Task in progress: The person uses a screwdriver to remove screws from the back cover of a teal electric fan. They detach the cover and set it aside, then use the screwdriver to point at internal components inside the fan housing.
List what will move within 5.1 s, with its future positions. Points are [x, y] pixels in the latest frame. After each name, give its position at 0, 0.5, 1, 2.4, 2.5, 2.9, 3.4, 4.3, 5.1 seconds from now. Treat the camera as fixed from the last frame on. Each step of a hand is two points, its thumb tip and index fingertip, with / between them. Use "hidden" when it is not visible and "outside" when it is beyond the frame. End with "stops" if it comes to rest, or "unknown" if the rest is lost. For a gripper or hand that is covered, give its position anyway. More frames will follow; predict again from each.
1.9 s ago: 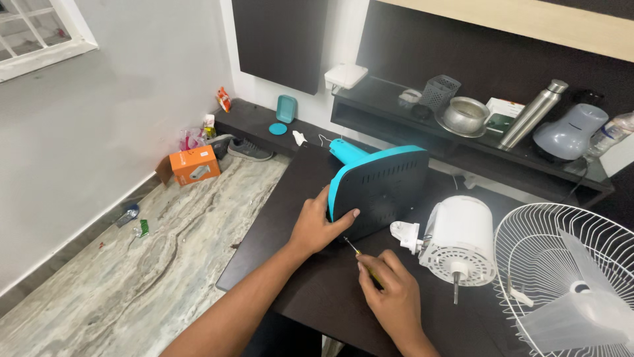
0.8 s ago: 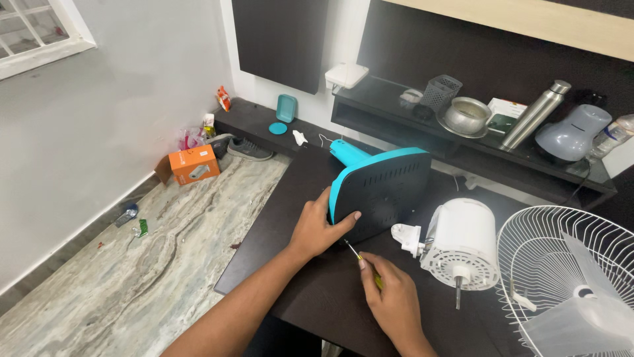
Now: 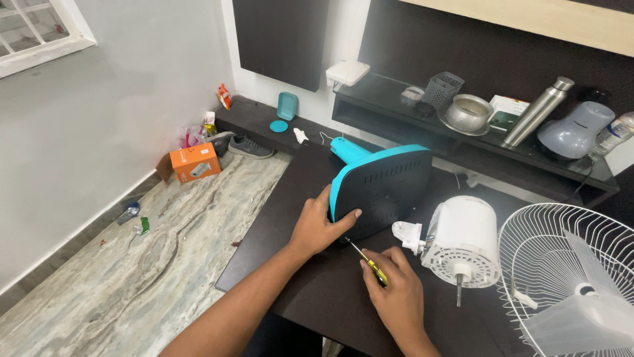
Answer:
yellow screwdriver: [371, 265] [372, 266] [373, 264] [373, 271] [371, 271] [374, 269] [373, 272] [578, 275] [547, 269]
teal fan base housing: [362, 161] [362, 162] [362, 160] [367, 182] stops
left hand: [358, 214]/[347, 189] [358, 214]/[347, 190] [358, 214]/[348, 191] [366, 239]/[361, 217] [365, 239]/[360, 217] [365, 237]/[360, 214] [365, 235]/[361, 214] [364, 235]/[359, 211] [359, 234]/[357, 207]
right hand: [364, 265]/[365, 255] [365, 264]/[366, 255] [367, 266]/[367, 254] [362, 269]/[371, 269] [362, 270]/[368, 268] [363, 265]/[371, 268] [362, 266]/[368, 266] [542, 265]/[542, 256] [512, 267]/[514, 265]

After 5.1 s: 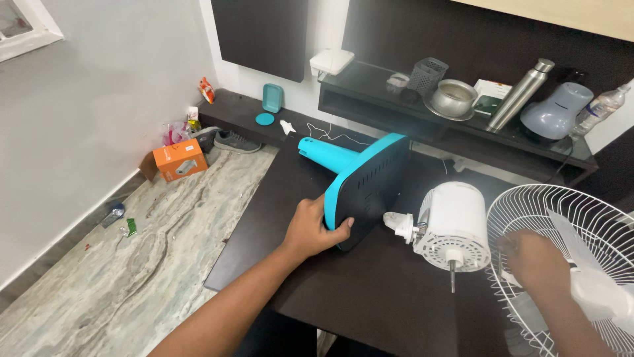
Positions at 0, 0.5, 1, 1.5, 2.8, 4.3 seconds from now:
yellow screwdriver: [533, 246] [519, 244] [450, 244] [377, 243] stops
teal fan base housing: [353, 167] [351, 167] [327, 148] [318, 132] [323, 139] [324, 140]
black base cover: [371, 190] [371, 189] [351, 185] [328, 174] [334, 185] [337, 186]
left hand: [349, 222]/[346, 195] [348, 222]/[345, 191] [316, 193]/[305, 184] [308, 193]/[298, 182] [302, 190]/[299, 186] [305, 189]/[302, 188]
right hand: [500, 246]/[502, 244] [505, 239]/[506, 234] [401, 245]/[399, 226] [374, 257]/[370, 225] [377, 244]/[379, 232] [373, 245]/[382, 235]

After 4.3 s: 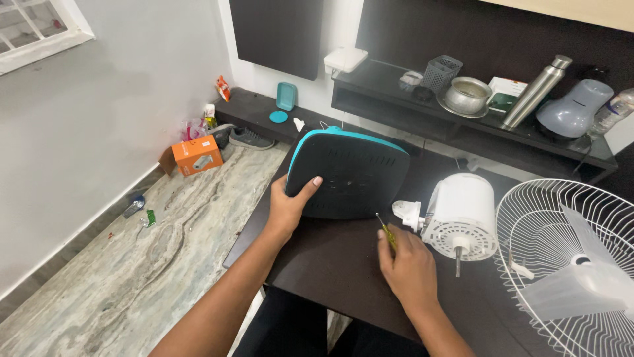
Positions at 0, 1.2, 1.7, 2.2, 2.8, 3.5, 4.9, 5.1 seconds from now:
right hand: [383, 235]/[391, 226] [389, 235]/[391, 230] [388, 236]/[391, 231] [389, 236]/[391, 231] [387, 240]/[390, 232] [384, 240]/[388, 234] [387, 247]/[393, 244] [386, 239]/[391, 235]

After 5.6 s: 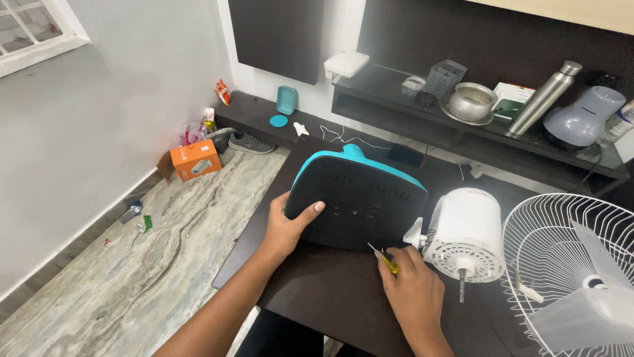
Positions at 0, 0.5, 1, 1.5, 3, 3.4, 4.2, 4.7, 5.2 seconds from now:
yellow screwdriver: [386, 262] [380, 265] [505, 267] [546, 252] hidden [484, 247] [457, 251] [449, 257] [495, 224]
teal fan base housing: [353, 158] [356, 159] [356, 158] [358, 157] [356, 155] [353, 155] [348, 181] [375, 209] [376, 158]
black base cover: [357, 204] [358, 207] [356, 207] [358, 205] [339, 196] [332, 196] [354, 212] [368, 244] [383, 221]
white fan motor: [466, 234] [466, 234] [466, 234] [466, 234] [467, 234] [473, 239] [479, 248] stops
left hand: [321, 205]/[318, 201] [321, 205]/[320, 201] [321, 204]/[319, 199] [321, 205]/[320, 200] [301, 190]/[281, 181] [293, 188]/[284, 182] [338, 214]/[315, 188] [365, 241]/[357, 196] [340, 251]/[330, 214]
right hand: [380, 258]/[392, 254] [376, 264]/[385, 261] [485, 249]/[486, 236] [525, 249]/[528, 247] [439, 263]/[456, 228] [460, 262]/[463, 228] [426, 241]/[437, 197] [420, 247]/[417, 211] [456, 220]/[480, 193]

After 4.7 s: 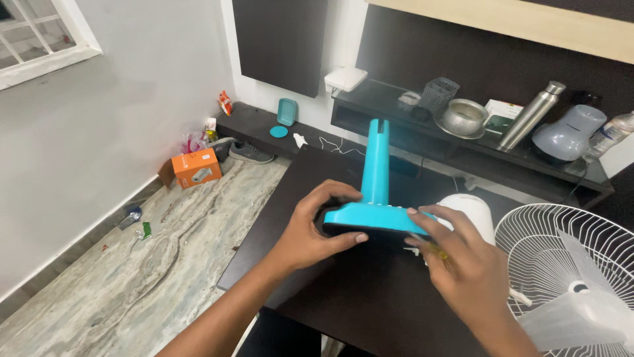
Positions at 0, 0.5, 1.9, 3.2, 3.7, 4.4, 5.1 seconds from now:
yellow screwdriver: [443, 256] [485, 228] [388, 204] [370, 323] [378, 297] [381, 257] [372, 266]
teal fan base housing: [374, 211] [375, 165] [346, 194] [313, 194] [344, 212] [352, 190] [359, 198]
black base cover: [371, 235] [383, 220] [367, 262] [359, 279] [351, 283] stops
left hand: [365, 240]/[358, 198] [340, 253]/[330, 218] [356, 204]/[368, 192] [276, 149]/[274, 141] [318, 178]/[312, 159] [343, 226]/[330, 190] [332, 233]/[331, 198]
right hand: [417, 248]/[414, 213] [449, 223]/[471, 199] [370, 249]/[384, 190] [365, 334]/[368, 312] [363, 306]/[366, 287] [375, 260]/[378, 241] [363, 263]/[365, 252]

